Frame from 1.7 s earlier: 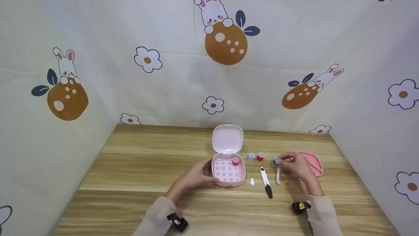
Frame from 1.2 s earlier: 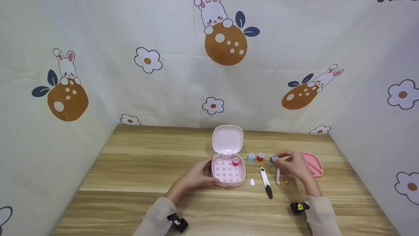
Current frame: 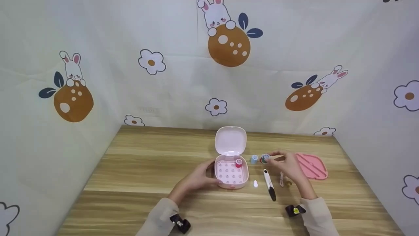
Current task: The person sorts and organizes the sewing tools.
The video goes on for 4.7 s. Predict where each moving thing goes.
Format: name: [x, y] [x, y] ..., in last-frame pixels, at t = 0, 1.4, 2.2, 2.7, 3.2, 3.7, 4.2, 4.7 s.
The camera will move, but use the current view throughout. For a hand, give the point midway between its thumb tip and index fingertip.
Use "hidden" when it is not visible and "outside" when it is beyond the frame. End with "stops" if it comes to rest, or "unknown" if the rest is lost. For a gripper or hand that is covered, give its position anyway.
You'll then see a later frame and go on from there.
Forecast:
dark green thread spool: [264, 159] [245, 156] [237, 158] [234, 159] [233, 159] stops
right hand: [266, 160] [245, 158] [237, 159] [234, 160] [233, 160] [232, 162] stops

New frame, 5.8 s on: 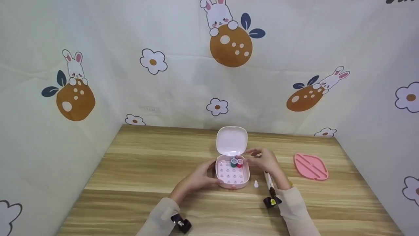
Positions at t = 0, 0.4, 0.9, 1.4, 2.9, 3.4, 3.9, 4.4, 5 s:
red thread spool: [265, 159] [265, 159] [265, 159] [265, 159] [265, 158] [265, 157] [266, 153] [264, 151] [257, 151]
right hand: [243, 159] [251, 156] [258, 155] [264, 156] [265, 160] [266, 159] [265, 154] [262, 151] [256, 151]

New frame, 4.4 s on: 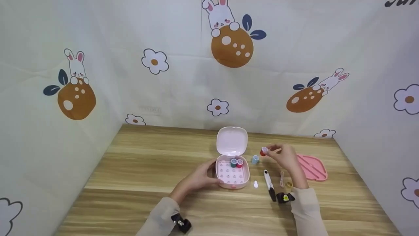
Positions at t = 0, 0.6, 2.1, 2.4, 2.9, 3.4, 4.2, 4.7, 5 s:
red thread spool: [264, 151] [257, 152] [237, 157] [234, 157] [229, 158] [228, 159] [227, 161] stops
right hand: [262, 152] [256, 152] [238, 158] [234, 159] [228, 160] [227, 162] stops

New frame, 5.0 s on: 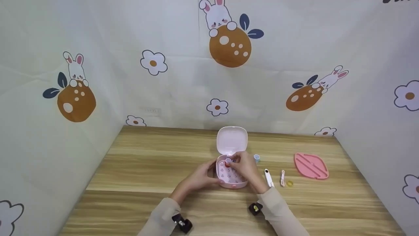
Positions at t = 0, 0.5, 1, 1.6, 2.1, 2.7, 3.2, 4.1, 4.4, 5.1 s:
right hand: [226, 164] [228, 163] [236, 159] [247, 154] [251, 153] [255, 155] [255, 157] stops

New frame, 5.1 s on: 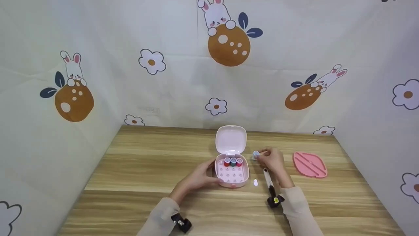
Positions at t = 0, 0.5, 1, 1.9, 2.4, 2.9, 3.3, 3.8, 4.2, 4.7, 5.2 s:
light blue thread spool: [255, 155] [255, 152] [254, 151] [242, 152] [234, 154] [227, 156] [223, 157] [222, 158] stops
right hand: [255, 157] [253, 154] [253, 153] [243, 154] [233, 156] [226, 158] [223, 160] [220, 161] stops

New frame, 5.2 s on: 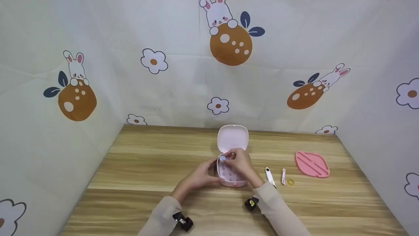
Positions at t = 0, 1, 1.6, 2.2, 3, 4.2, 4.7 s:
right hand: [221, 162] [223, 164] [223, 163] [225, 162] [229, 162] [247, 162] [258, 162]

